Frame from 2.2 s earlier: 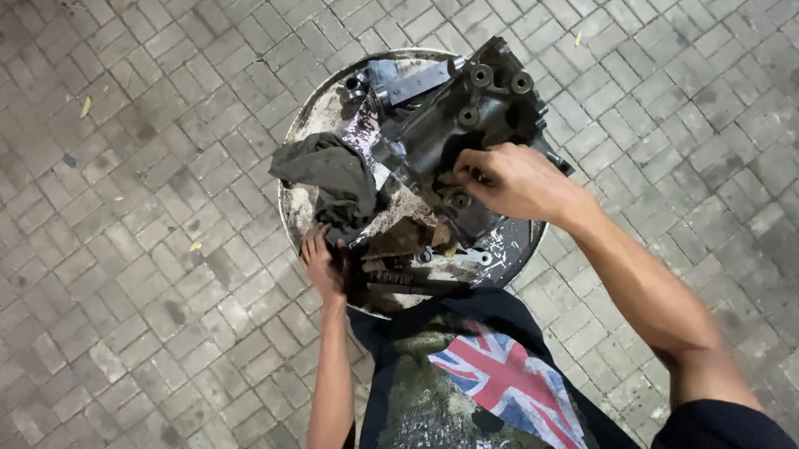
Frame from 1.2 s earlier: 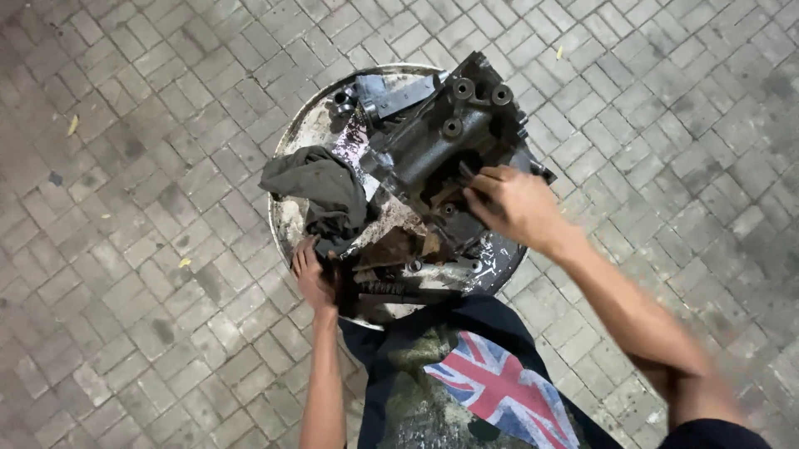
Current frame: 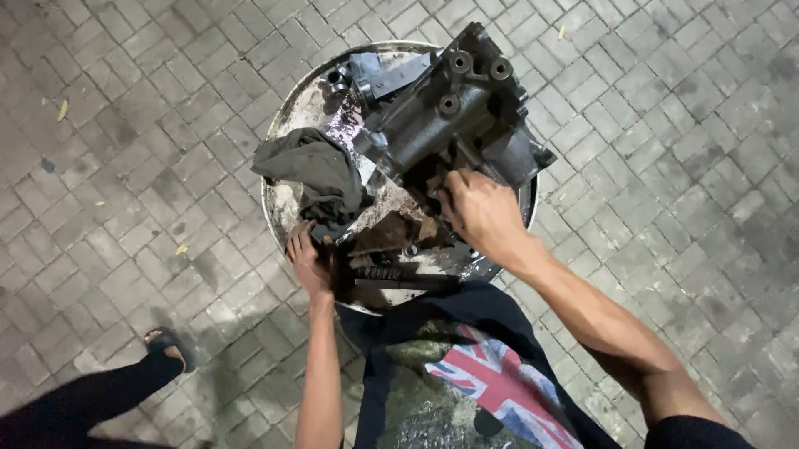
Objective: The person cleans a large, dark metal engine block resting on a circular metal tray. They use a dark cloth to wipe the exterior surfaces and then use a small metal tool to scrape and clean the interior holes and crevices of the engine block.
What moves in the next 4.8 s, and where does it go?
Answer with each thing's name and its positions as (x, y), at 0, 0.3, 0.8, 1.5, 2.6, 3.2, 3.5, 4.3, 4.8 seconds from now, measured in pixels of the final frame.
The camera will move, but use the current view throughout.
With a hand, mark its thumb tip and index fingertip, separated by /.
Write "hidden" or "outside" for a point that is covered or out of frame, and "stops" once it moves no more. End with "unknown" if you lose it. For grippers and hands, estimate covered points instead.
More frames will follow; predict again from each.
thin metal scraping tool: (447, 197) (437, 197) (460, 173) (472, 165) (463, 165) (478, 164) (481, 157) (476, 164) (478, 156)
right hand: (446, 200)/(456, 195) (437, 204)/(446, 202) (459, 187)/(463, 173) (459, 178)/(462, 170) (448, 177)/(457, 171) (457, 179)/(476, 176) (450, 158)/(469, 165) (448, 174)/(474, 169) (455, 168)/(460, 162)

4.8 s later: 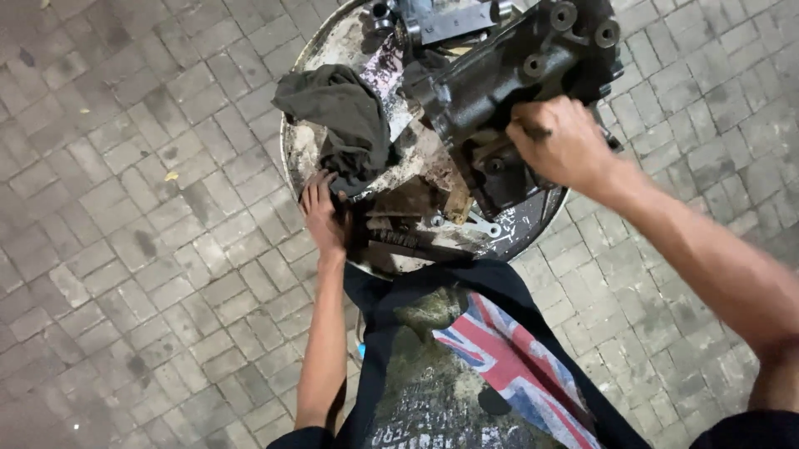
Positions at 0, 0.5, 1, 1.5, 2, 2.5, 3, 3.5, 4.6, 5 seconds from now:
thin metal scraping tool: (531, 130) (534, 136) (537, 138) (540, 137) (541, 142) (533, 152) (530, 150) (540, 137) (536, 140) (529, 134)
right hand: (503, 139)/(507, 132) (515, 131)/(520, 130) (517, 125)/(524, 135) (519, 132)/(526, 129) (519, 138)/(524, 135) (516, 145)/(521, 143) (509, 144)/(512, 142) (519, 126)/(523, 130) (507, 143)/(510, 138) (496, 142)/(499, 135)

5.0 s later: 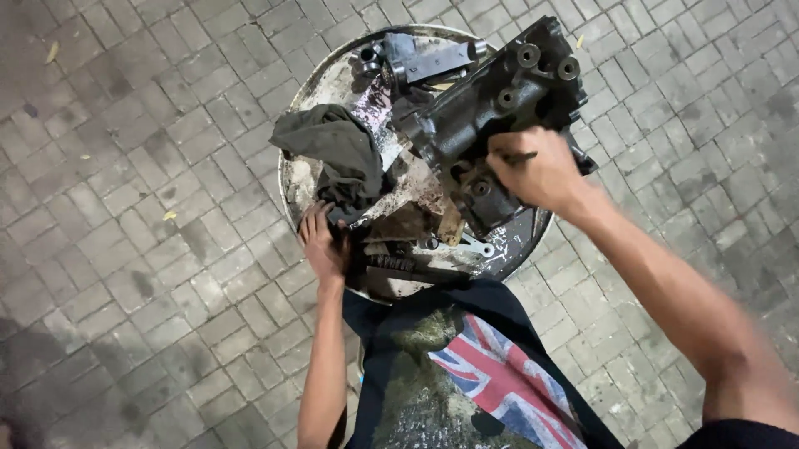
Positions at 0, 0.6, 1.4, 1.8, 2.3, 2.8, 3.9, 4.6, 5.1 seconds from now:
thin metal scraping tool: (512, 157) (475, 182) (525, 174) (519, 170) (511, 175) (515, 165) (515, 155) (519, 155) (575, 141)
right hand: (482, 165)/(485, 159) (460, 184)/(460, 180) (509, 166)/(511, 168) (502, 160)/(507, 165) (498, 172)/(505, 167) (497, 167)/(505, 157) (497, 159)/(495, 148) (500, 152)/(497, 143) (565, 136)/(552, 150)

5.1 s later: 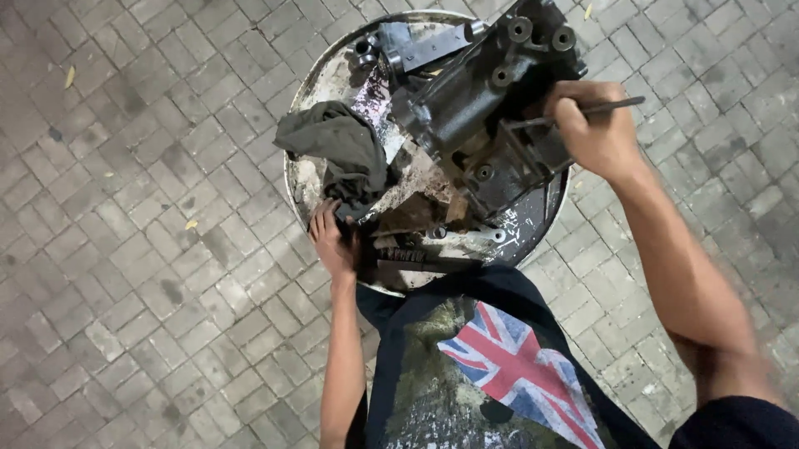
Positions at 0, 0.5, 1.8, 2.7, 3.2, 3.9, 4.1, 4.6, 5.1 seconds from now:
thin metal scraping tool: (577, 114) (470, 175) (521, 251) (535, 237) (536, 233) (522, 224) (526, 223) (529, 222) (567, 222)
right hand: (565, 109)/(553, 126) (456, 172)/(466, 174) (495, 256)/(486, 248) (515, 237)/(503, 239) (511, 238)/(507, 223) (504, 228)/(492, 221) (506, 226)/(493, 221) (508, 226)/(499, 221) (544, 222)/(537, 219)

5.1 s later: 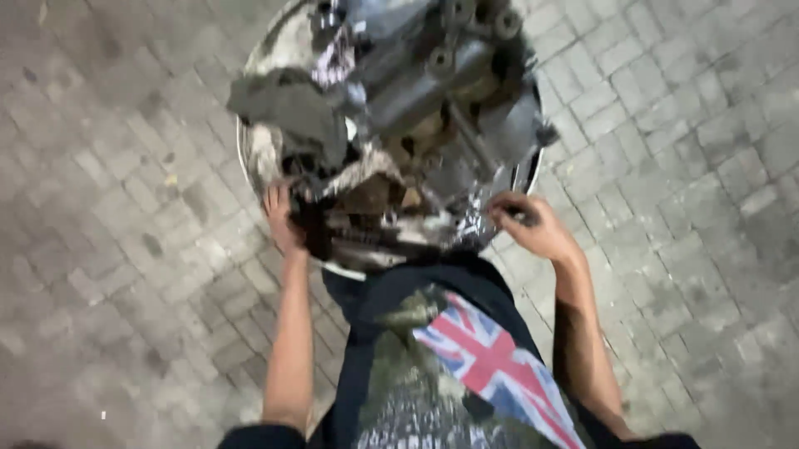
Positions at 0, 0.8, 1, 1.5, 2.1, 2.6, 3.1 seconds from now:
thin metal scraping tool: (516, 215) (473, 223) (465, 224) (469, 211) (472, 146) (464, 171) (460, 166)
dark cloth: (292, 117) (300, 135) (302, 144) (307, 147) stops
left hand: (306, 193)/(290, 187) (303, 150)/(294, 154) (303, 159)/(297, 150) (303, 165)/(304, 171) stops
right hand: (492, 213)/(487, 209) (455, 226)/(443, 219) (444, 229)/(433, 222) (454, 218)/(447, 216) (455, 148)/(451, 138) (449, 167)/(436, 161) (447, 157)/(446, 153)

